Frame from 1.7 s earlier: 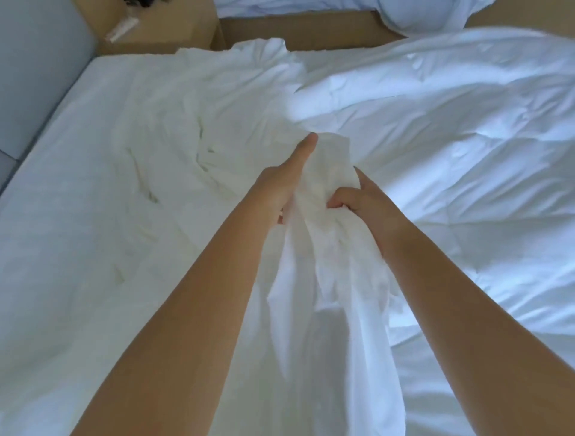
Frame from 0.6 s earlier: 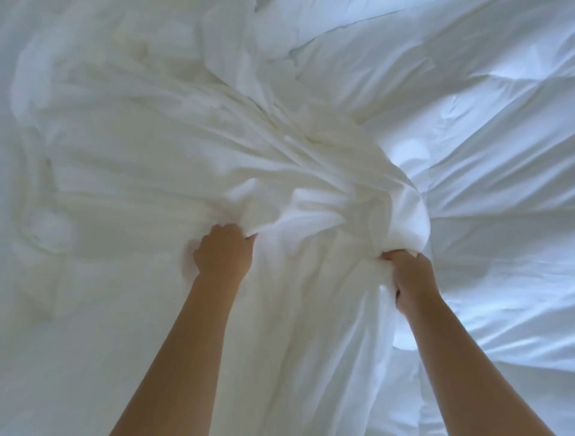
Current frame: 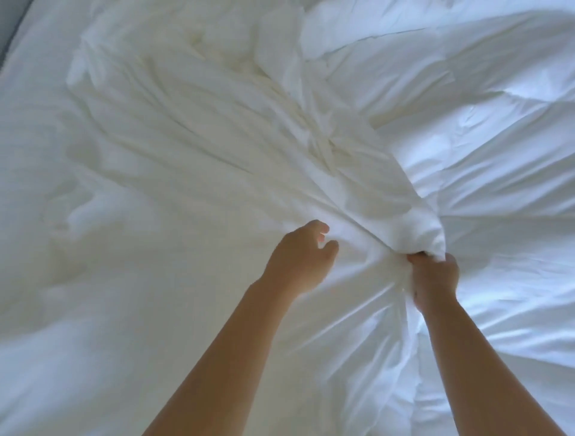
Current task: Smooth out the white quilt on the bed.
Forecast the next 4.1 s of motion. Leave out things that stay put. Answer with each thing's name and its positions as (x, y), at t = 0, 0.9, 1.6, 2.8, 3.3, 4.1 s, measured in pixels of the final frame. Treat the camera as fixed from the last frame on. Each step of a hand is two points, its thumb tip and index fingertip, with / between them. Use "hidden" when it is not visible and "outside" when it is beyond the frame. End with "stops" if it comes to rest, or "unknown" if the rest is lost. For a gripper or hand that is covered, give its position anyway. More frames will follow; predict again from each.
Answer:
white sheet-like duvet cover: (234, 198) (75, 266) outside (40, 259) outside (56, 276)
left hand: (330, 238)/(325, 223) outside/(18, 335) outside outside outside (35, 391)/(44, 352)
right hand: (408, 251)/(416, 248) (30, 335)/(65, 308) outside (48, 307)/(41, 313) outside (50, 367)/(68, 334)

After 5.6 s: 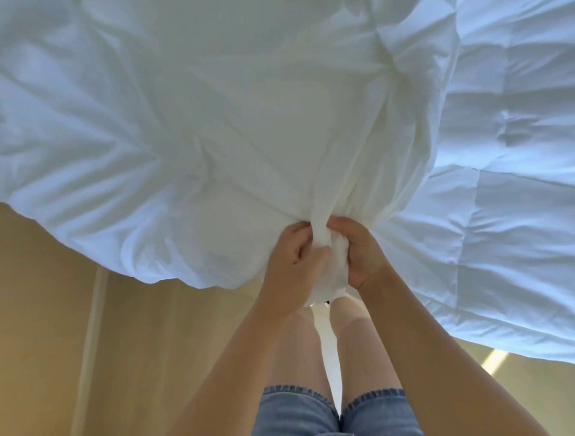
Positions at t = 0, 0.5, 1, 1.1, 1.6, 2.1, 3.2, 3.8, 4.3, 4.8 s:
white sheet-like duvet cover: (243, 126) (182, 128) (171, 139) (172, 143) (266, 159) (346, 163) (333, 165) (429, 206) outside outside
white padded quilt: (503, 198) (438, 191) (428, 194) (430, 203) outside outside outside outside outside outside
left hand: (323, 246)/(333, 240) (217, 198)/(221, 209) (186, 196)/(189, 207) (182, 198)/(180, 207) (214, 254)/(228, 261) (348, 227)/(358, 240) (347, 191)/(350, 203) (418, 305)/(411, 300) (528, 271)/(509, 279) (465, 300)/(440, 296)
right hand: (322, 223)/(309, 226) (231, 259)/(230, 246) (246, 267)/(247, 259) (250, 275)/(258, 257) (438, 295)/(445, 284) (432, 291)/(435, 277) (449, 271)/(459, 270) outside outside outside

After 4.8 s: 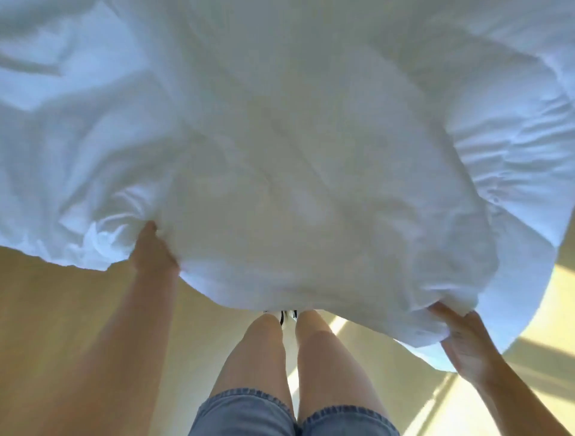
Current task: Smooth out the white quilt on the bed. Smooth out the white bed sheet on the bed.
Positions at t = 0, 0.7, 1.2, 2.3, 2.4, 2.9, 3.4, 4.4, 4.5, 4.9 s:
white sheet-like duvet cover: (234, 153) (343, 123) (305, 53) (333, 114) (393, 117) (551, 196) stops
white padded quilt: (512, 153) outside stops
left hand: (162, 222)/(160, 224) (490, 117)/(428, 139) (287, 118)/(257, 72) (520, 202)/(474, 161) (517, 198)/(487, 165) outside outside outside outside outside
right hand: (420, 310)/(417, 302) (444, 240)/(435, 221) (463, 284)/(422, 240) (455, 152)/(454, 159) (499, 121)/(499, 126) outside outside outside outside outside

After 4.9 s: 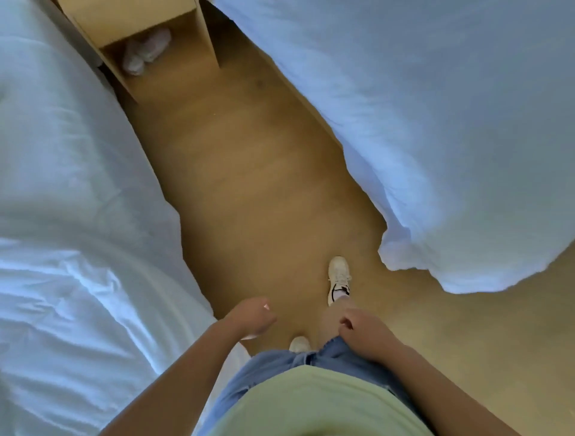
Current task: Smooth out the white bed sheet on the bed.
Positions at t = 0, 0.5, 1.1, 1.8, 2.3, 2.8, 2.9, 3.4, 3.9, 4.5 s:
left hand: (273, 311)/(268, 311) (219, 203)/(221, 206) (31, 160)/(40, 165) outside outside outside outside outside outside outside
right hand: (347, 326)/(352, 333) (251, 158)/(256, 164) (50, 120)/(61, 125) outside outside outside outside outside outside outside

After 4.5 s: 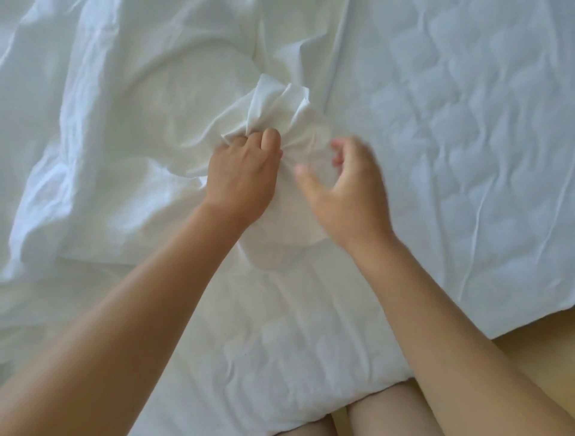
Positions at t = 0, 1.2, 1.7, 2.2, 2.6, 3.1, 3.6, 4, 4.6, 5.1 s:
white sheet-like duvet cover: (153, 135) hidden outside (521, 181) (450, 136) (349, 100) (337, 44) (336, 16) outside outside

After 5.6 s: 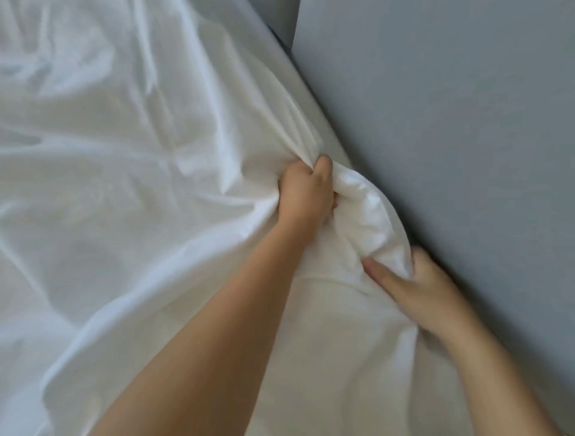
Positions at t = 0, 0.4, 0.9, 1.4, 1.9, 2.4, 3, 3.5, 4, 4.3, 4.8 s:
white sheet-like duvet cover: (171, 216) (221, 220) (252, 361) outside outside outside outside outside hidden outside outside
left hand: (322, 162)/(332, 195) (333, 166)/(345, 205) outside outside outside outside outside outside outside outside outside
right hand: (359, 256)/(380, 257) (423, 286)/(432, 328) outside outside outside outside outside outside outside outside outside

